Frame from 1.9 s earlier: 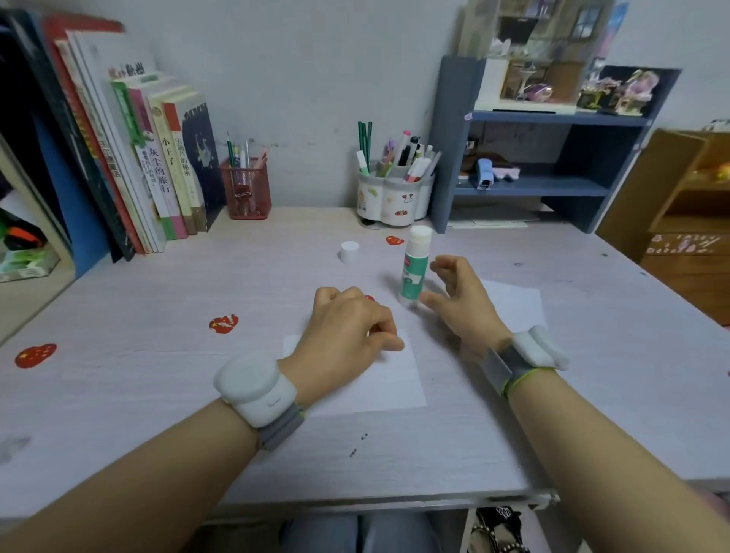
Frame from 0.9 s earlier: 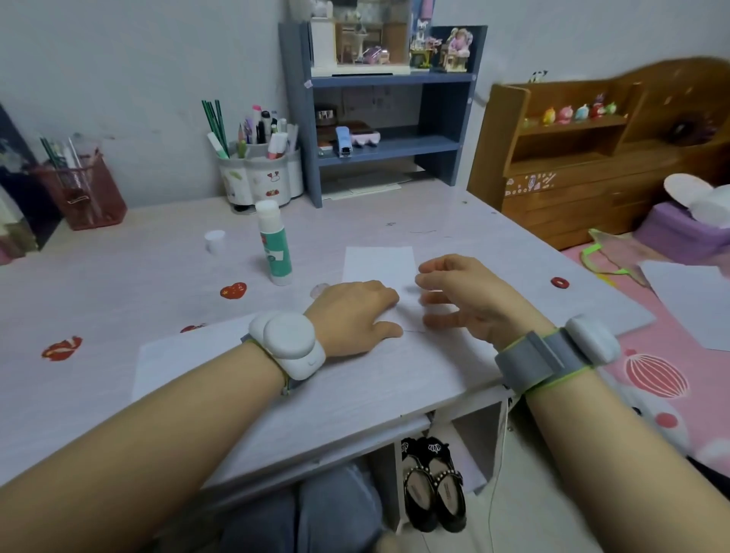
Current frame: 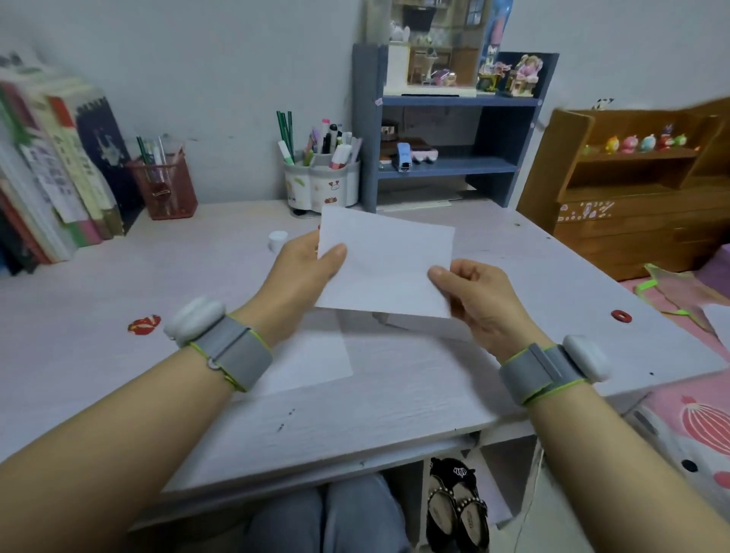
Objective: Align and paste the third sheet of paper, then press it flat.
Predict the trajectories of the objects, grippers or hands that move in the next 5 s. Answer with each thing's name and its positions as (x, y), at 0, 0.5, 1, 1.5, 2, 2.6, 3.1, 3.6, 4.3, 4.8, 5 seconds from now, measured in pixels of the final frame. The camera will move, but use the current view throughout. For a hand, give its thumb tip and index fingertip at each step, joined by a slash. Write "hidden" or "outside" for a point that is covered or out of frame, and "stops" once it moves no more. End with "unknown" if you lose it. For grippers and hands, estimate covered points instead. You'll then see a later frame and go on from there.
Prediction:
white sheet of paper: (386, 263) (292, 305) (272, 312) (281, 325) (282, 307) (283, 326) (285, 331) stops
left hand: (342, 247)/(356, 245) (225, 311)/(233, 309) (208, 309)/(207, 316) (223, 320)/(201, 337) (220, 291)/(205, 311) (218, 314)/(210, 324) (227, 346)/(224, 317) (227, 350)/(226, 317) (228, 350)/(226, 315) stops
right hand: (428, 271)/(441, 281) (334, 295)/(360, 308) (314, 299)/(332, 311) (322, 309)/(350, 321) (322, 295)/(340, 313) (315, 319)/(333, 328) (318, 322)/(339, 332) (318, 323)/(335, 334) (316, 325)/(339, 336) (314, 328)/(339, 339) (312, 335)/(332, 345)

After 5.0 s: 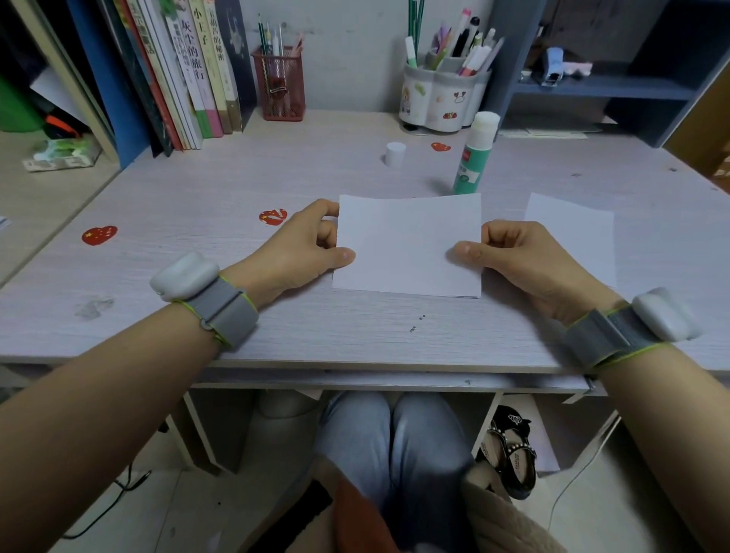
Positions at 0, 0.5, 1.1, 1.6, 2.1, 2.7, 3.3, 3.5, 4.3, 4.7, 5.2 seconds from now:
left hand: (354, 250)/(356, 212) (355, 250)/(355, 209) (355, 246)/(340, 165) (356, 247)/(359, 173) (357, 247)/(357, 170) (355, 245)/(362, 173) (360, 254)/(361, 250) (362, 255)/(360, 247) (364, 262)/(361, 246) (370, 273)/(361, 248) (369, 273)/(360, 248)
right hand: (449, 246)/(467, 261) (448, 266)/(454, 265) (447, 261)/(451, 261) (447, 263)/(452, 264) stops

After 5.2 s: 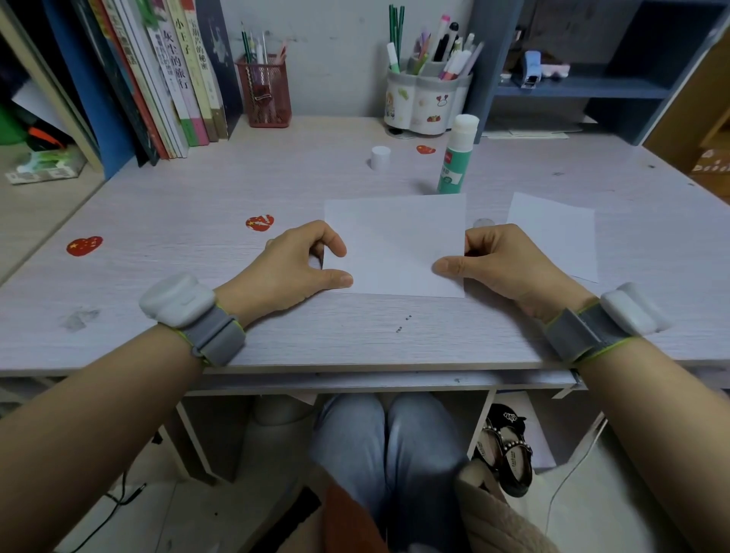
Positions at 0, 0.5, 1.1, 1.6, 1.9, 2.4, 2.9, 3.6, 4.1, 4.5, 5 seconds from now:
left hand: (356, 275)/(347, 252) (353, 272)/(347, 250) (349, 264)/(346, 252) (347, 264)/(347, 251) (348, 263)/(346, 251) (350, 268)/(347, 248) (342, 260)/(344, 249) (343, 263)/(345, 249) stops
right hand: (432, 262)/(443, 265) (430, 264)/(445, 268) (431, 256)/(467, 271) (430, 265)/(449, 271) (433, 265)/(457, 275) (431, 268)/(461, 275) (430, 267)/(463, 274) (432, 274)/(456, 274) (431, 274)/(460, 273) (432, 275)/(452, 271) (431, 275)/(456, 269)

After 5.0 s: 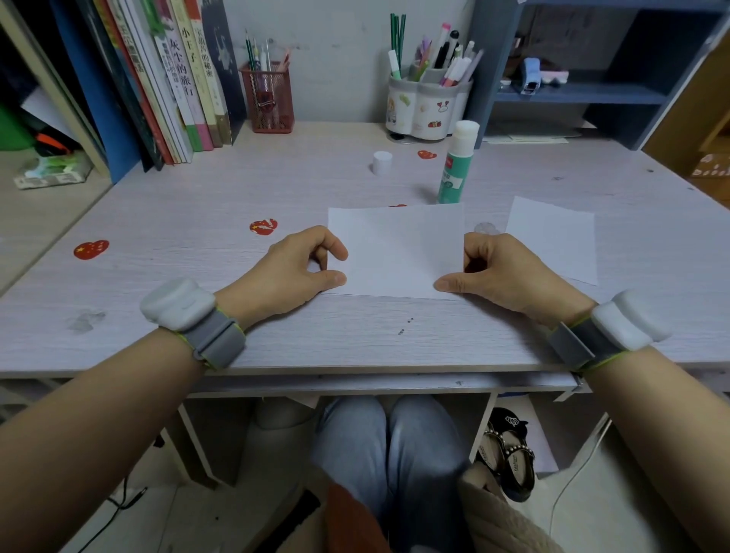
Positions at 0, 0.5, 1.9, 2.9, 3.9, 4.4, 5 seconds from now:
left hand: (347, 271)/(349, 254) (350, 278)/(350, 254) (391, 279)/(357, 212) (388, 275)/(387, 233) (349, 279)/(341, 228) (359, 269)/(340, 220) (387, 258)/(379, 219)
right hand: (432, 279)/(457, 272) (432, 278)/(459, 272) (403, 293)/(382, 279) (384, 247)/(377, 219) (433, 256)/(431, 228) (425, 240)/(421, 213) (466, 196)/(453, 211)

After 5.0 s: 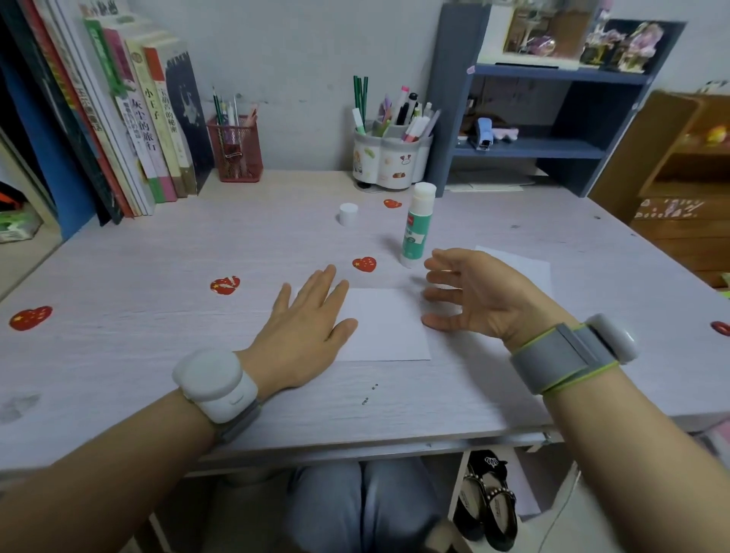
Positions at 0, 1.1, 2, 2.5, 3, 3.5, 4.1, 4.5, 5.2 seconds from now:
left hand: (352, 317)/(344, 275) (361, 307)/(346, 285) (331, 341)/(318, 265) (330, 340)/(316, 264) (393, 240)/(378, 223) (355, 271)/(340, 242) (348, 300)/(340, 263) (326, 314)/(318, 275) (324, 336)/(317, 272)
right hand: (427, 254)/(416, 267) (359, 309)/(351, 280) (393, 315)/(410, 306) (362, 247)/(360, 243) (391, 231)/(381, 235) (387, 245)/(380, 234) (360, 299)/(365, 264) (402, 309)/(399, 276) (423, 282)/(426, 253)

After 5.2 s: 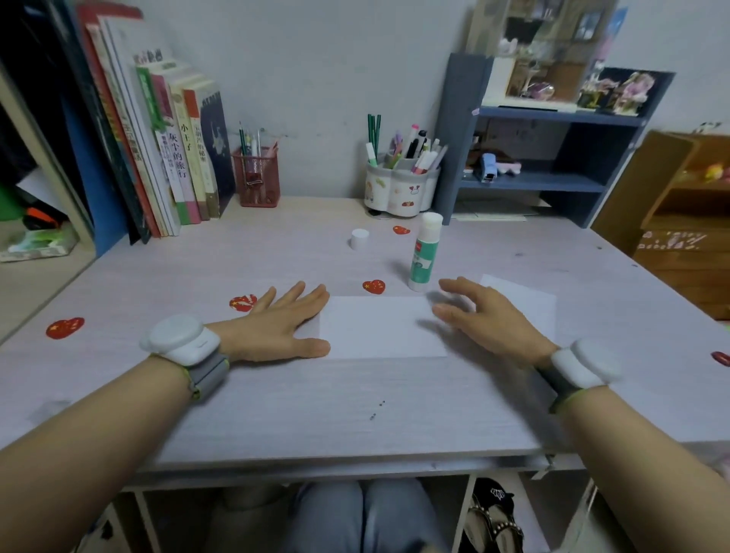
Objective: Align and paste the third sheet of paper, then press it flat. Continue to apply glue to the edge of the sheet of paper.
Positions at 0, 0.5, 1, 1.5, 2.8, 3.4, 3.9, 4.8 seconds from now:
green and white glue stick: (424, 251) (427, 246) (446, 286) (457, 314) (446, 286) (455, 310) (473, 340) (445, 339)
left hand: (337, 351)/(330, 292) (352, 299)/(342, 258) (386, 314)/(390, 288) (416, 336)/(411, 303) (417, 342)/(409, 304) (414, 342)/(410, 304) (415, 342)/(410, 305) (363, 323)/(382, 305)
right hand: (431, 304)/(433, 277) (406, 262)/(420, 243) (441, 288)/(439, 278) (451, 326)/(454, 304) (451, 286)/(436, 274) (461, 313)/(443, 300) (479, 342)/(457, 329) (452, 340)/(429, 326)

